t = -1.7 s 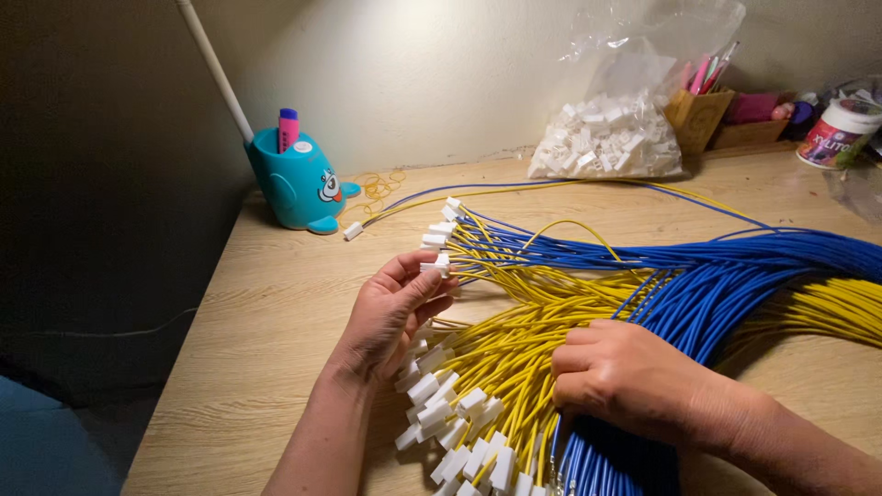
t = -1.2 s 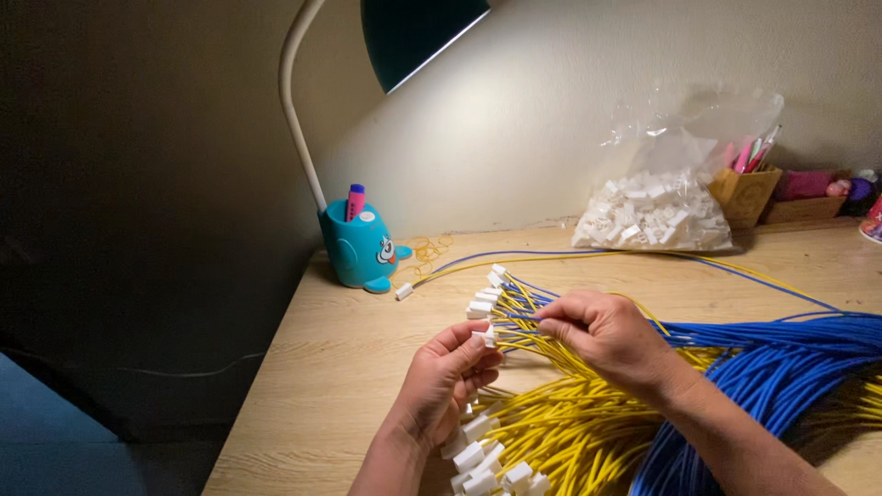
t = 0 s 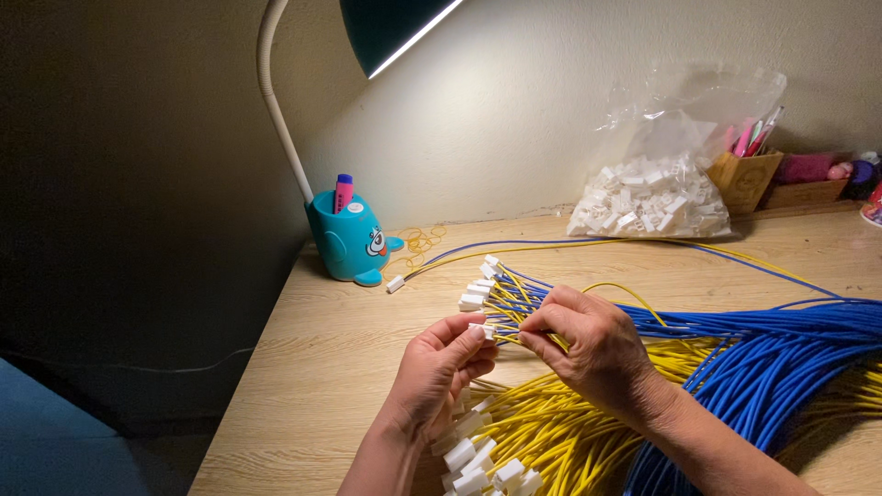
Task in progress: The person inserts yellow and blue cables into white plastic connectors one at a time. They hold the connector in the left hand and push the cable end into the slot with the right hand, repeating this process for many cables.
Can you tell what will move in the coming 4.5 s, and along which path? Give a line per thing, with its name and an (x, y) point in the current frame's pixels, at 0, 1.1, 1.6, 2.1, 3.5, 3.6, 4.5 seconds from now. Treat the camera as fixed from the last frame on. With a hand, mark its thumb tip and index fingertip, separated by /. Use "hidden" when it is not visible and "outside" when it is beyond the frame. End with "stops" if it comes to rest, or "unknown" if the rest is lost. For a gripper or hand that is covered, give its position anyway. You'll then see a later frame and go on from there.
yellow cable with white connector: (485, 332) (474, 379) (487, 347) (479, 329) stops
blue cable with metal terminal: hidden hidden hidden hidden outside (593, 473) (511, 329)
left hand: (484, 331)/(487, 321) (452, 339)/(454, 318) (471, 320)/(484, 319) (483, 336)/(485, 318) (475, 327)/(474, 310) stops
right hand: (523, 334)/(531, 332) (506, 388)/(515, 394) (525, 360)/(521, 364) (522, 352)/(521, 361) (605, 486)/outside (608, 449)/(612, 459) (529, 330)/(535, 330)

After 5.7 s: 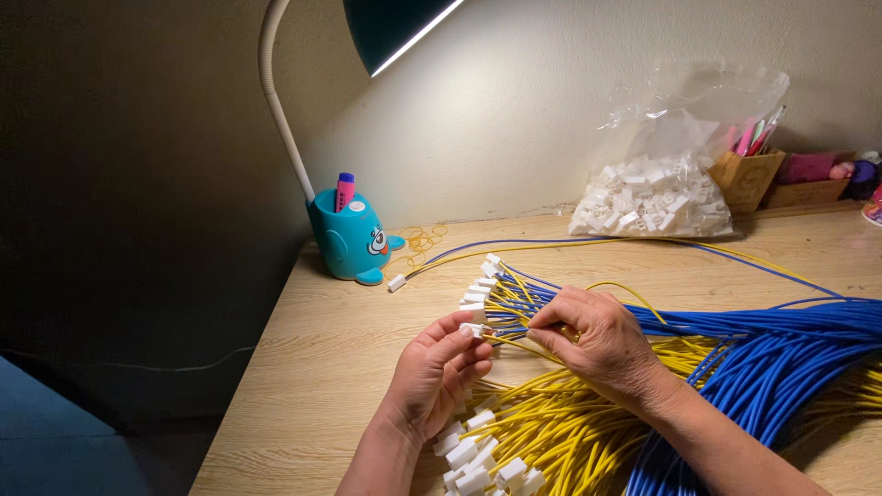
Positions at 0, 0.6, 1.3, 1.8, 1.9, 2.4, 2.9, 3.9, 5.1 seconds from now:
yellow cable with white connector: (475, 331) (474, 331) (491, 339) (477, 303) (474, 305) hidden hidden hidden hidden
yellow cable with white connector: hidden hidden hidden (463, 370) (463, 370) (488, 364) (484, 330) stops
blue cable with metal terminal: (513, 331) (510, 331) (510, 339) (510, 309) hidden hidden hidden hidden hidden
blue cable with metal terminal: hidden hidden hidden hidden hidden hidden hidden outside (522, 331)
left hand: (473, 332)/(472, 316) (473, 331)/(476, 315) (491, 340)/(487, 327) (437, 317)/(439, 304) (441, 326)/(444, 315) (455, 349)/(466, 332) (457, 316)/(469, 324) (483, 333)/(481, 310) (476, 326)/(479, 314)
right hand: (531, 333)/(537, 333) (532, 334)/(538, 335) (520, 341)/(528, 342) (534, 336)/(526, 326) (517, 361)/(503, 324) (521, 362)/(524, 365) (526, 342)/(530, 342) outside (546, 338)/(548, 340)

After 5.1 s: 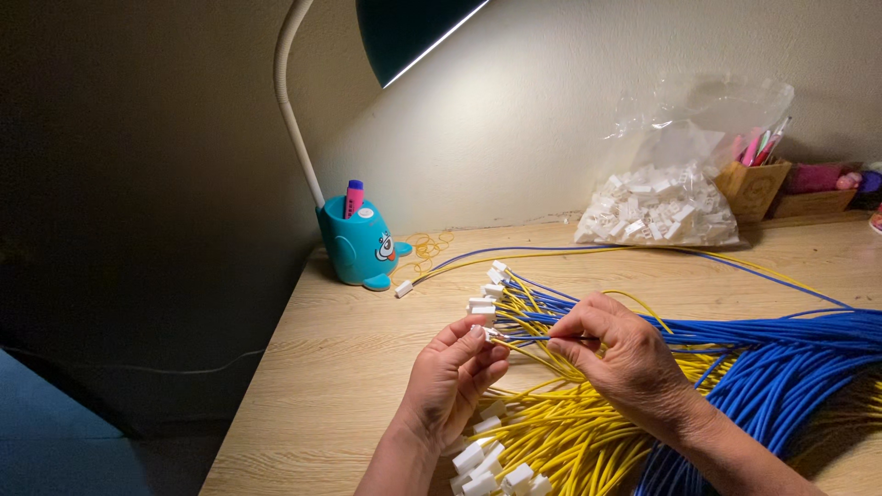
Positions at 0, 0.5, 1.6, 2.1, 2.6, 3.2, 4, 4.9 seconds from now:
yellow cable with white connector: (488, 335) (487, 333) (496, 339) (502, 340) (484, 311) (482, 308) hidden hidden
blue cable with metal terminal: (529, 338) (530, 338) (527, 347) (527, 347) (519, 315) hidden hidden hidden
yellow cable with white connector: hidden hidden hidden hidden (468, 378) (486, 385) (498, 346) (502, 350)
left hand: (483, 332)/(486, 320) (484, 333)/(486, 322) (501, 340)/(495, 328) (510, 343)/(503, 329) (460, 319)/(454, 311) (463, 341)/(476, 330) (504, 345)/(507, 336) (495, 344)/(500, 346)
right hand: (553, 344)/(555, 346) (556, 340)/(561, 342) (538, 355)/(545, 356) (536, 356)/(542, 361) (543, 321)/(530, 309) (520, 396)/(534, 394) (543, 350)/(538, 347) (626, 491)/outside

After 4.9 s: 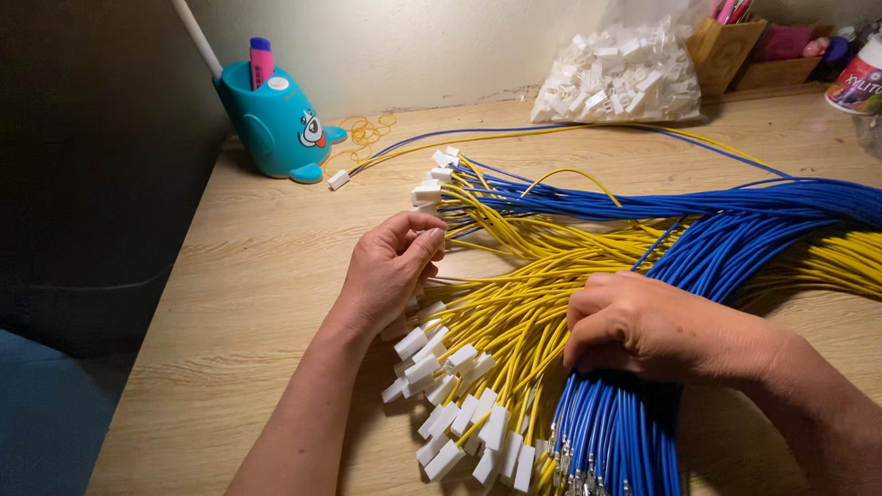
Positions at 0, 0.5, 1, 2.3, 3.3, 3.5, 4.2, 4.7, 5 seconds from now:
blue cable with metal terminal: (566, 389) (513, 187) (480, 205) (482, 217) stops
left hand: (441, 233)/(446, 234) (435, 233)/(442, 229) (435, 233)/(436, 218) (432, 223)/(438, 220) (428, 233)/(434, 220) (429, 237)/(440, 224) (432, 237)/(445, 223) stops
right hand: (568, 364)/(579, 372) (536, 199)/(519, 187) (505, 216)/(497, 205) (509, 222)/(502, 219) (511, 216)/(517, 217) (514, 210)/(521, 216) (516, 206)/(521, 220) (512, 210)/(515, 225) (516, 207)/(514, 223)

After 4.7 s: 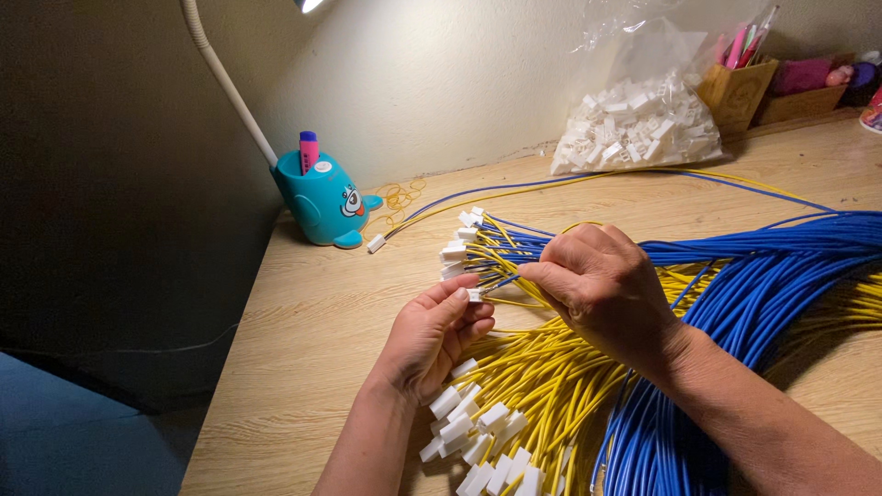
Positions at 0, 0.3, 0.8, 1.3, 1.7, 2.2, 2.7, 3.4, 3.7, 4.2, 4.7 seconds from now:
yellow cable with white connector: (474, 295) (475, 295) (475, 295) (481, 296) (479, 291) (478, 261) hidden hidden hidden hidden hidden
blue cable with metal terminal: (509, 280) (508, 281) (508, 284) (504, 289) (497, 290) (495, 264) (511, 275) (511, 275) (511, 275) hidden hidden
yellow cable with white connector: hidden hidden hidden hidden hidden (454, 319) (454, 318) (461, 312) (465, 291) stops
blue cable with metal terminal: hidden hidden hidden hidden hidden hidden hidden (613, 435) (591, 388) (499, 279) (502, 283)
left hand: (464, 292)/(477, 277) (465, 293)/(477, 278) (466, 293)/(478, 279) (473, 295)/(482, 282) (472, 288)/(478, 275) (448, 301)/(437, 286) (458, 318)/(445, 312) (455, 314)/(456, 307) (457, 290)/(458, 283) (455, 281)/(466, 276) (455, 282)/(468, 278)
right hand: (531, 269)/(535, 283) (535, 266)/(534, 281) (530, 274)/(532, 286) (518, 285)/(524, 292) (510, 292)/(519, 297) (501, 257)/(509, 266) (585, 355)/(577, 353) (629, 408)/(643, 408) (601, 356)/(606, 367) (517, 277)/(514, 276) (522, 282)/(518, 279)

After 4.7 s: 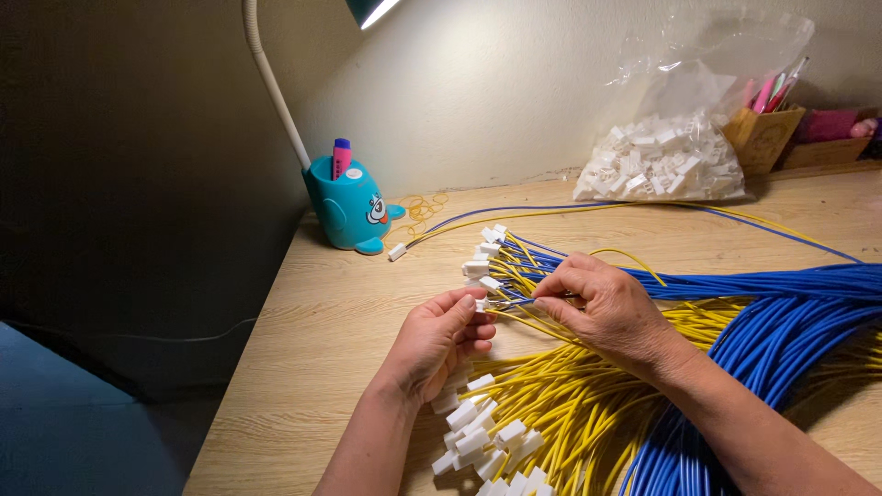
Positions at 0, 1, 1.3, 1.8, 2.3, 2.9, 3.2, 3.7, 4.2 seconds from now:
yellow cable with white connector: (481, 304) (497, 309) (499, 312) (494, 275) (495, 276) hidden hidden hidden hidden
yellow cable with white connector: hidden hidden hidden (458, 356) (458, 356) (471, 296) (474, 296) (473, 292) (470, 285)
blue cable with metal terminal: hidden hidden hidden hidden hidden hidden hidden outside (577, 383)
left hand: (473, 296)/(485, 293) (491, 302)/(496, 298) (496, 306)/(500, 302) (442, 298)/(450, 288) (458, 308)/(465, 297) (456, 281)/(469, 286) (466, 297)/(467, 288) (460, 286)/(467, 280) (469, 285)/(472, 266)
right hand: (541, 301)/(538, 298) (528, 308)/(536, 314) (525, 312)/(532, 319) (528, 308)/(533, 313) (518, 361)/(531, 364) (546, 316)/(547, 321) (581, 352)/(572, 343) (625, 488)/(639, 490) (600, 374)/(601, 383)

